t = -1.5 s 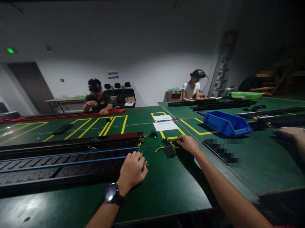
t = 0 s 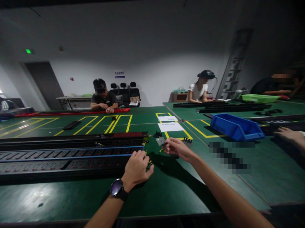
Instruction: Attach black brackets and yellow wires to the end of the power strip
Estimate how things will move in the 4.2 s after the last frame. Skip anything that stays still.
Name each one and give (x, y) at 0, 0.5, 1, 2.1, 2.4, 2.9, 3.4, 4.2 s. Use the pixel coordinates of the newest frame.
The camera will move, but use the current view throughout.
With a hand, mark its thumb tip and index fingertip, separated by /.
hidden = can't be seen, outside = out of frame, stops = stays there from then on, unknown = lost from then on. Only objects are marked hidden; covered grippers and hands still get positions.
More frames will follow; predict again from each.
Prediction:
black bracket with yellow wire: (162, 142) (162, 153) (158, 160) (154, 160) stops
right hand: (166, 141)/(167, 145) (160, 153)/(162, 152) (158, 166)/(160, 163) (152, 163)/(152, 162) (152, 163)/(152, 162) (152, 163)/(154, 163) stops

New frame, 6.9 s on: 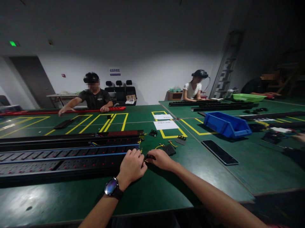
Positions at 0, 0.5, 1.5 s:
right hand: (147, 160)/(149, 160) (147, 160)/(149, 160) (170, 141)/(170, 142)

